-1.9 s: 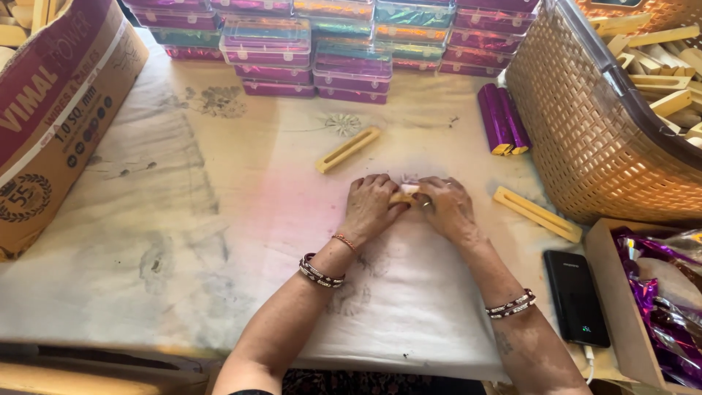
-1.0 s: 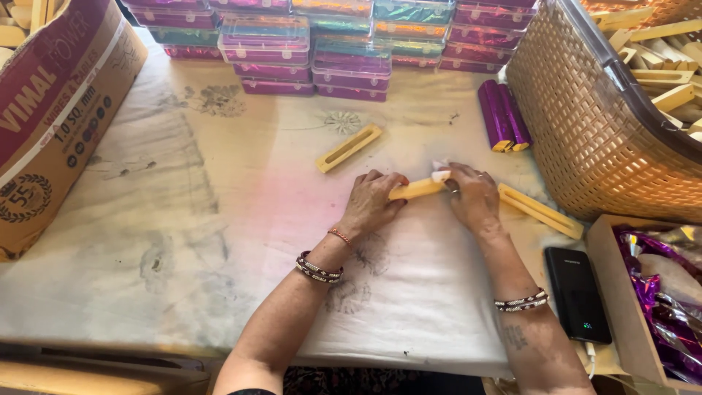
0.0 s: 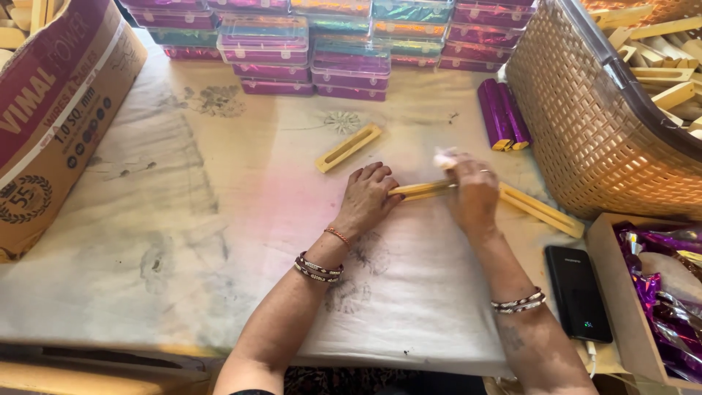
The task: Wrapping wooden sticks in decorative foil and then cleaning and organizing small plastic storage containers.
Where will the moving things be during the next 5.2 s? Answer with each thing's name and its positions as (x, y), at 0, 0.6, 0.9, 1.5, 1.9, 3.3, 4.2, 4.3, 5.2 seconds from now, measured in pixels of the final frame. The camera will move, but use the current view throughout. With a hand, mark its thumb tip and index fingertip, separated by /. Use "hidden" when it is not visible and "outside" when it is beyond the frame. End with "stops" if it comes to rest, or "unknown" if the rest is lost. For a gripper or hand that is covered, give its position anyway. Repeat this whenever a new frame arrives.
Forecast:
slotted wooden stick: (420, 190) (405, 178) (382, 163) (405, 183) (416, 190) (434, 190) (413, 189) (417, 186) (408, 181)
slotted wooden stick: (349, 147) (349, 147) (351, 146) (400, 177) (415, 184) (341, 167) stops
pale pink cloth: (445, 160) (451, 175) (434, 177) (423, 164) (444, 173) (402, 186) (431, 181) (448, 174) (420, 171)
left hand: (399, 198)/(394, 188) (380, 178)/(372, 177) (343, 163)/(330, 149) (392, 188)/(398, 173) (398, 193)/(399, 182) (400, 201)/(400, 187) (394, 202)/(391, 190) (397, 198)/(392, 187) (395, 187)/(394, 178)
right hand: (450, 172)/(450, 160) (460, 181)/(460, 172) (444, 186)/(437, 169) (431, 181)/(423, 164) (457, 186)/(442, 168) (416, 200)/(400, 176) (437, 191)/(429, 176) (459, 184)/(445, 171) (430, 176)/(424, 159)

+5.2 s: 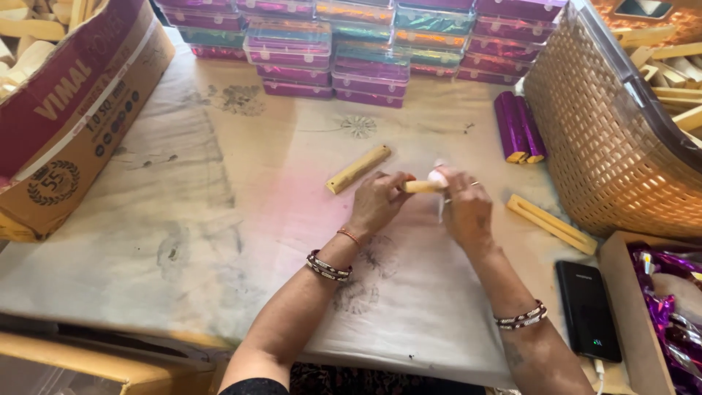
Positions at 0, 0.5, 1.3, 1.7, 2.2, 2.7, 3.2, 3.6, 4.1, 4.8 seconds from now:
slotted wooden stick: (426, 187) (431, 183) (400, 162) (423, 202) (435, 200) (417, 202) (430, 193) (456, 167) (423, 198) (420, 199)
slotted wooden stick: (359, 168) (359, 168) (389, 161) (419, 198) (432, 191) (418, 189) (395, 184) (423, 196) (421, 189) (421, 190)
pale pink cloth: (439, 177) (467, 181) (439, 195) (432, 185) (478, 179) (504, 192) stops
left hand: (412, 191)/(411, 182) (407, 190)/(401, 183) (381, 180)/(377, 164) (414, 209)/(418, 194) (407, 199)/(408, 191) (397, 206)/(407, 178) (384, 191)/(379, 172) (388, 194)/(400, 178) (399, 198)/(402, 172) (407, 206)/(406, 178)
right hand: (448, 183)/(443, 165) (472, 199)/(467, 175) (439, 202)/(437, 188) (445, 189)/(441, 172) (479, 192)/(473, 173) (431, 206)/(436, 186) (438, 204)/(454, 190) (463, 181)/(478, 177) (423, 212)/(433, 185) (441, 194)/(439, 175)

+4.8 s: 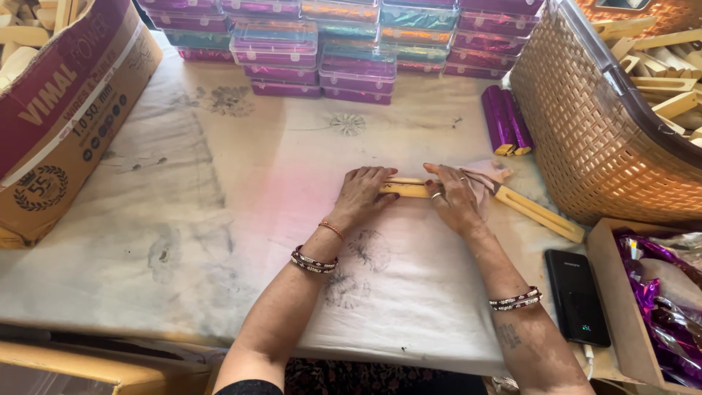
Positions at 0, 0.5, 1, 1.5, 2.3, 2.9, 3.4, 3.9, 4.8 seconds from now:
left hand: (395, 198)/(394, 171) (395, 192)/(393, 170) (393, 195)/(392, 174) (395, 188)/(394, 167) (395, 201)/(390, 170) (383, 175)/(377, 160) (383, 180)/(379, 165) (384, 181)/(381, 169) (383, 184)/(381, 175)
right hand: (428, 186)/(426, 167) (422, 197)/(416, 171) (429, 195)/(423, 170) (424, 196)/(423, 171) (421, 189)/(428, 166) (468, 200)/(462, 188) (524, 267)/(533, 249) (539, 267)/(533, 251) (536, 275)/(535, 270)

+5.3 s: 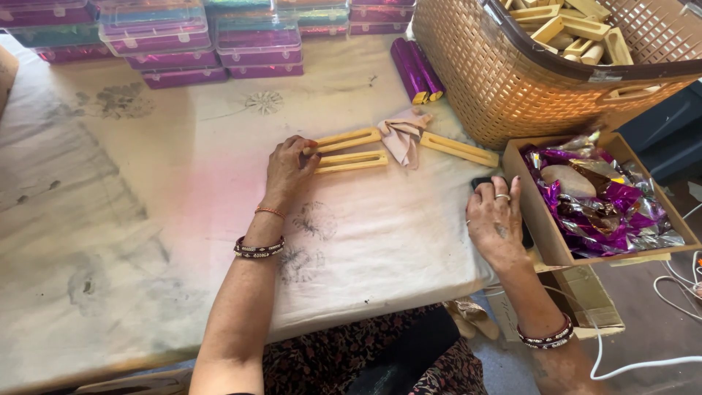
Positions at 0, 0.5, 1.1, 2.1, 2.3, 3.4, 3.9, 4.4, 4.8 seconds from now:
right hand: (479, 207)/(478, 197) (480, 202)/(481, 194) (481, 212)/(478, 211) (479, 211)/(478, 207) (473, 214)/(472, 212) (444, 229)/(449, 226) (529, 383)/(488, 381) (571, 373)/outside (499, 165)/(500, 160)

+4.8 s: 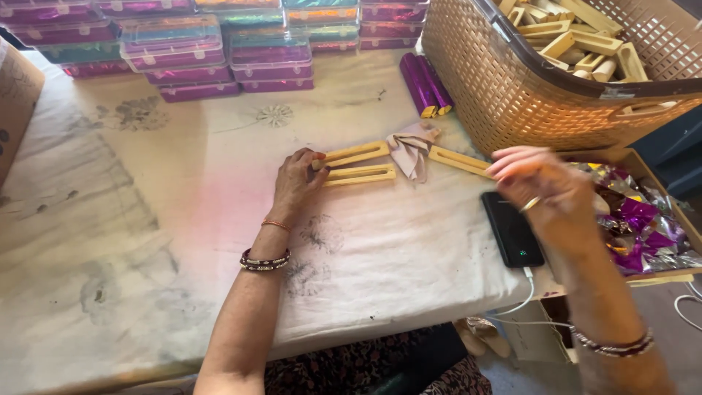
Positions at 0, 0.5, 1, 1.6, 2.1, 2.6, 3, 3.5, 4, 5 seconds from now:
purple and silver foil sheet: hidden hidden hidden hidden hidden hidden (566, 186) (559, 181) (522, 156) (303, 174)
smooth grey stone: (580, 197) (580, 197) (580, 197) (580, 197) (580, 197) (573, 186) (581, 181) (578, 179) (570, 182) (575, 198)
left hand: (326, 168)/(321, 157) (326, 166)/(322, 157) (323, 165)/(320, 152) (399, 166)/(404, 151) (576, 200)/(580, 187) (566, 203)/(556, 195) (560, 181)/(555, 176) (532, 157)/(527, 152) (455, 103)/(461, 103) (270, 156)/(248, 142)
right hand: (505, 181)/(505, 177) (594, 167)/(598, 160) (611, 153)/(613, 157) (621, 147)/(610, 166) (605, 150)/(594, 172) (558, 185)/(566, 173) (563, 179)/(580, 171) (561, 178)/(581, 176) (566, 174)/(586, 172) (442, 136)/(437, 130)

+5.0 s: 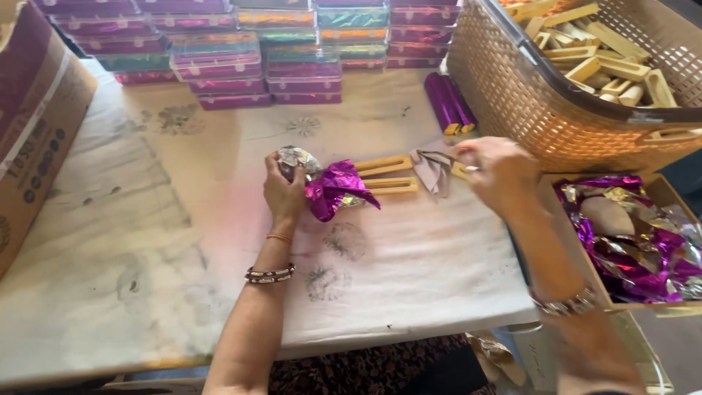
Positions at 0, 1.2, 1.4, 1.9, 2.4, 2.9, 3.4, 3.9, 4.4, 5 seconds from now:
slotted wooden stick: (384, 185) (376, 186) (386, 168) (398, 162) (397, 164) (409, 162) (414, 167) (419, 173) (419, 173) (405, 166)
slotted wooden stick: (378, 167) (366, 168) (378, 162) (397, 152) (397, 153) (405, 149) stops
purple and silver foil sheet: (329, 184) (326, 193) (327, 181) (324, 131) (323, 142) (322, 137) (323, 135) (364, 139) (348, 181) (317, 159)
left hand: (299, 165)/(279, 152) (290, 165)/(276, 151) (279, 162)/(269, 156) (309, 169)/(297, 153) (318, 187)/(311, 160) (308, 178)/(315, 163) (327, 177)/(304, 148) (350, 187)/(347, 161) (328, 179)/(331, 167) (333, 197)/(322, 179)
right hand: (468, 153)/(464, 147) (375, 196)/(374, 163) (389, 177)/(395, 157) (396, 170)/(404, 145) (391, 179)/(394, 155) (410, 169)/(411, 154) (378, 176)/(381, 149) (386, 181)/(369, 161) (372, 205)/(347, 194) (403, 175)/(411, 150)

